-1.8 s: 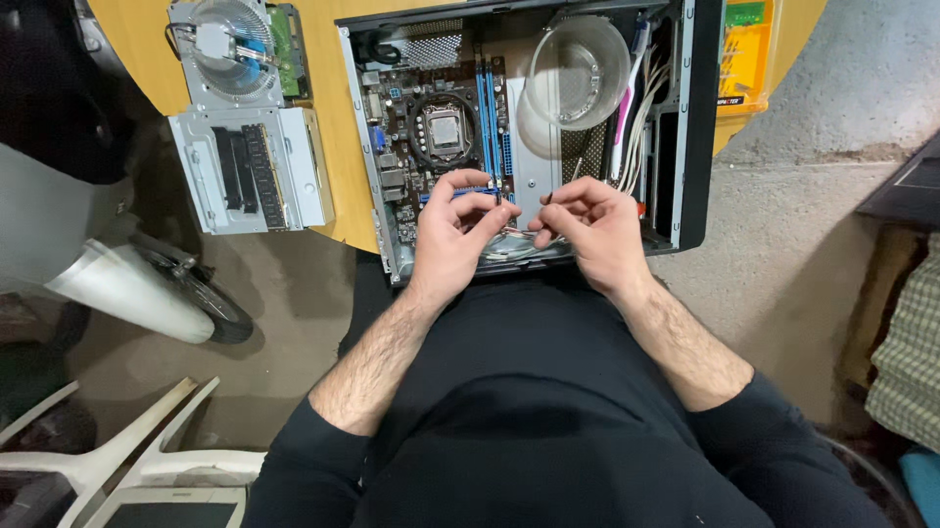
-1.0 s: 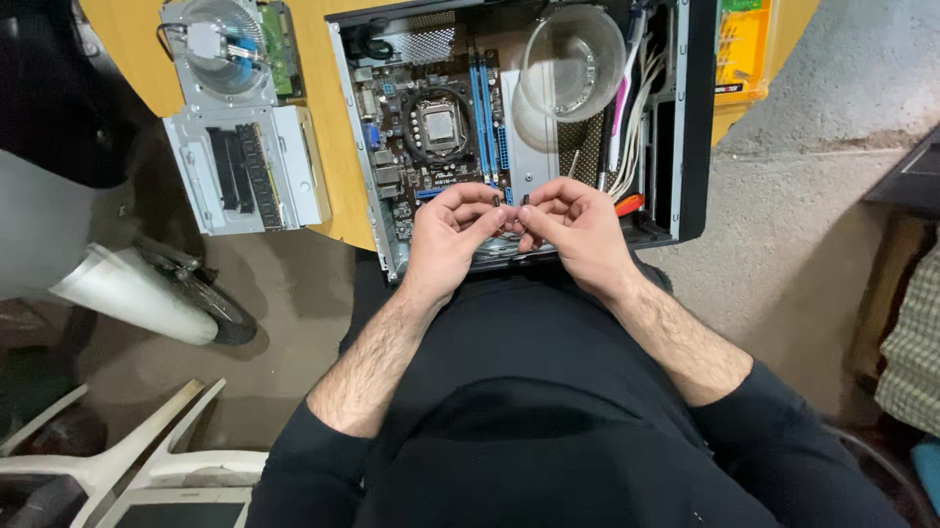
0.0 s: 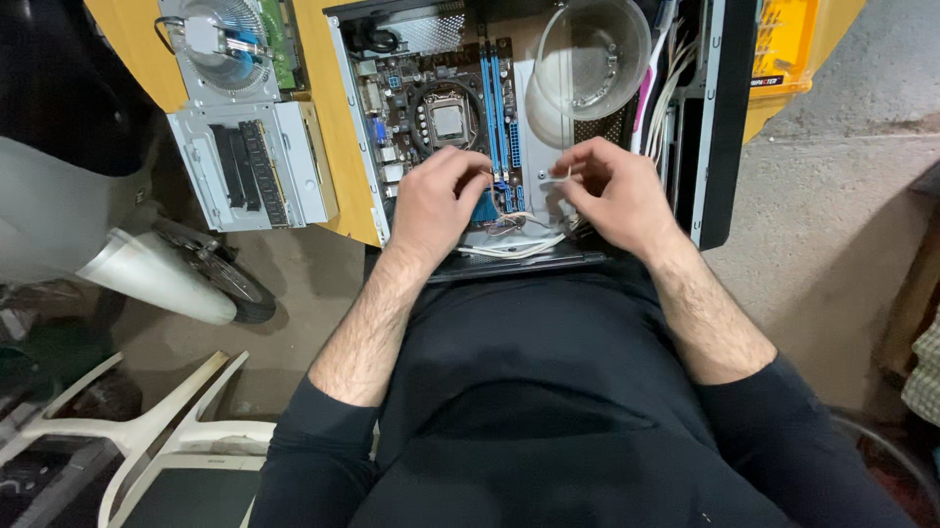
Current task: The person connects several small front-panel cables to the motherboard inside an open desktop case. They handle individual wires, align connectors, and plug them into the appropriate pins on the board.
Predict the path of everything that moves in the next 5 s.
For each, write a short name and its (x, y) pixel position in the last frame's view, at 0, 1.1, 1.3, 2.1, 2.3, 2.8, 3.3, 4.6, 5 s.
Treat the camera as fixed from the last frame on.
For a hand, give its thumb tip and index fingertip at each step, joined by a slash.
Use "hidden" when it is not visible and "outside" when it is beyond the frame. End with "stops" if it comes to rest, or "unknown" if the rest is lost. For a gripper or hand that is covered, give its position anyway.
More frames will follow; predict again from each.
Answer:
left hand: (480, 173)/(492, 160) (520, 209)/(524, 202) (521, 217)/(522, 209) (516, 231)/(524, 193) (516, 232)/(521, 190) (517, 230)/(516, 193) (518, 230)/(515, 187) (518, 232)/(525, 187) (514, 228)/(518, 193)
right hand: (567, 185)/(558, 156) (535, 246)/(535, 204) (531, 244)/(536, 211) (538, 231)/(542, 232) (528, 241)/(539, 234) (528, 249)/(542, 233) (531, 249)/(543, 243) (531, 241)/(542, 233) (531, 225)/(537, 214)

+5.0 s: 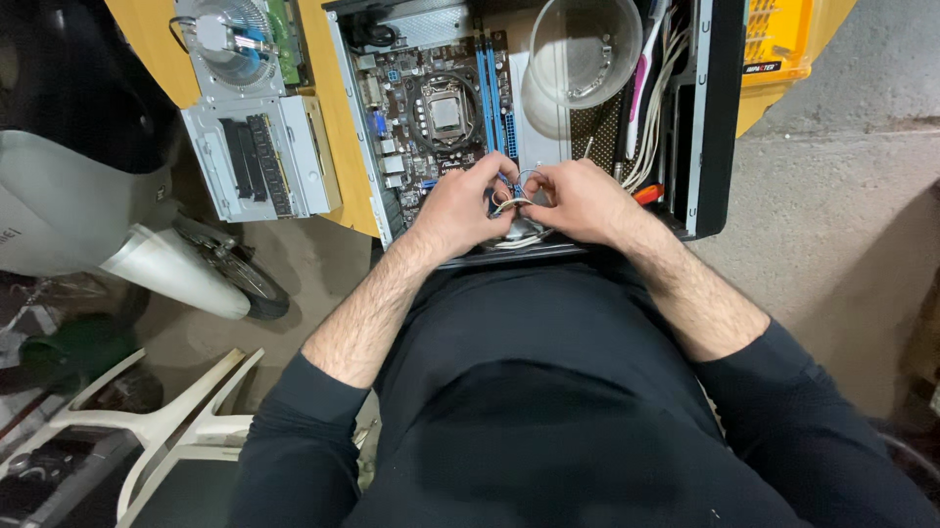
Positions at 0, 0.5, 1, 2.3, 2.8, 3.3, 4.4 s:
thin front-panel cable bundle: (513, 204) (518, 200) (521, 201) (528, 221) (532, 213) (539, 210) (543, 210)
left hand: (509, 216)/(513, 182) (507, 203)/(516, 198) (508, 205)/(514, 199) (511, 223)/(513, 204) (529, 207)/(514, 219) (538, 204)/(516, 219) (542, 204)/(518, 217)
right hand: (527, 215)/(534, 204) (538, 215)/(544, 209) (541, 212)/(545, 207) (550, 223)/(549, 222) (535, 231)/(534, 213) (535, 226)/(534, 215) (534, 223)/(536, 213)

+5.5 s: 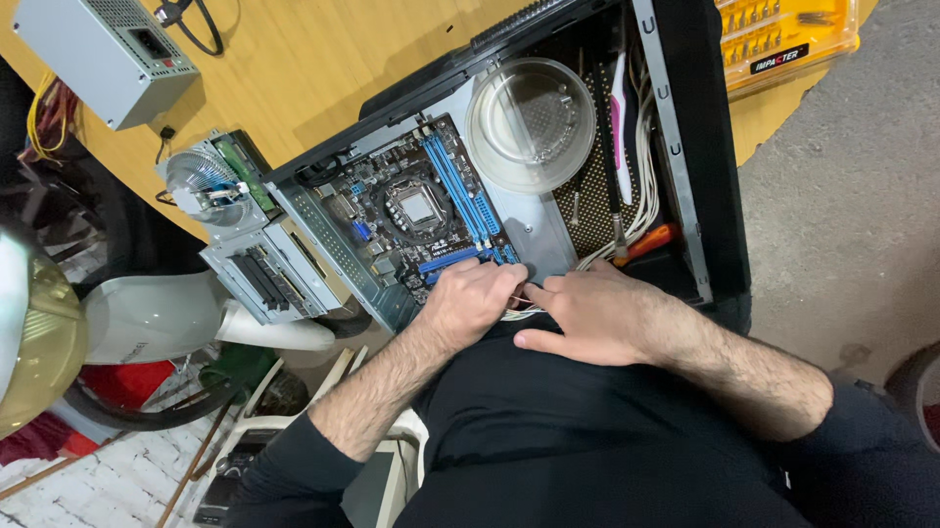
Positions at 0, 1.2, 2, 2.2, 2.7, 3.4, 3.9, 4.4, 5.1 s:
left hand: (524, 287)/(519, 276) (489, 293)/(488, 283) (498, 292)/(488, 281) (492, 286)/(479, 269) (497, 287)/(507, 273) (514, 301)/(481, 270) (495, 297)/(469, 268) (500, 285)/(484, 274) (506, 301)/(502, 295)
right hand: (513, 336)/(529, 296) (521, 295)/(511, 286) (517, 289)/(510, 281) (513, 282)/(514, 272) (515, 359)/(538, 329) (523, 301)/(511, 287) (528, 299)/(515, 279) (525, 292)/(519, 284) (517, 355)/(519, 322)

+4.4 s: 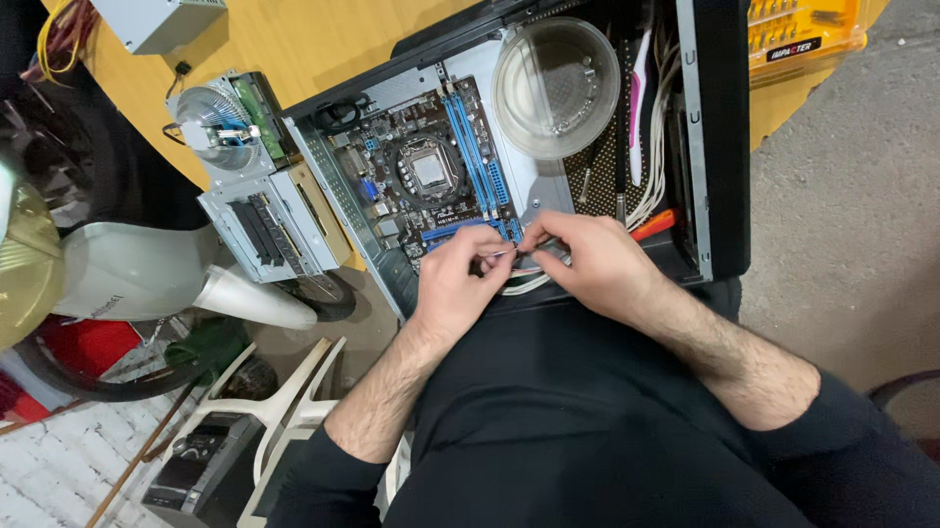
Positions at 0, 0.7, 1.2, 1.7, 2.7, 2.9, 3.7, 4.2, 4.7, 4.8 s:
left hand: (507, 254)/(493, 239) (512, 269)/(510, 262) (520, 253)/(520, 262) (518, 254)/(512, 259) (514, 255)/(503, 268) (514, 255)/(501, 268) (516, 248)/(500, 263) (521, 245)/(507, 254) (519, 257)/(511, 244) (520, 256)/(512, 246)
right hand: (534, 260)/(528, 251) (522, 318)/(524, 291) (515, 327)/(522, 283) (512, 329)/(522, 276) stops

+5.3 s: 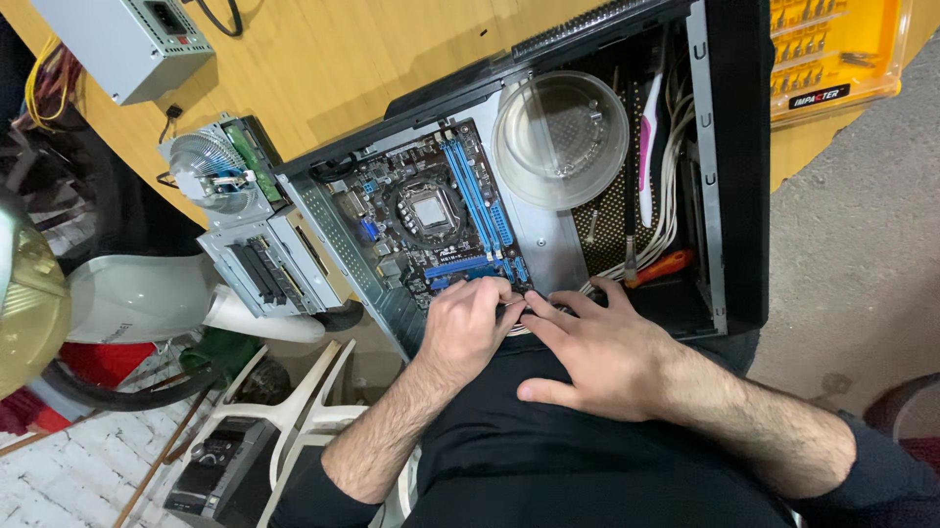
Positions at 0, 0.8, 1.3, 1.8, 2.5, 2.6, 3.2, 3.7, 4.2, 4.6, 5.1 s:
thin front-panel cable bundle: (519, 312) (521, 314) (529, 318) (530, 319) (513, 318) (513, 318) (516, 312) (517, 308) (527, 315) (528, 318) (505, 337)
left hand: (520, 303)/(506, 299) (519, 298)/(506, 291) (528, 290)/(526, 292) (521, 288)/(522, 275) (511, 316)/(501, 296) (513, 319)/(503, 296) (515, 313)/(507, 272) (516, 309)/(496, 275) (518, 294)/(517, 267) (521, 289)/(526, 270) (485, 344)/(480, 323)
right hand: (515, 388)/(528, 324) (517, 386)/(554, 346) (521, 383)/(558, 354) (520, 382)/(557, 351) (514, 389)/(549, 349) (512, 391)/(547, 349) (518, 389)/(552, 350) (521, 389)/(554, 347) (520, 393)/(556, 348) (518, 395)/(552, 348) (523, 378)/(521, 314)

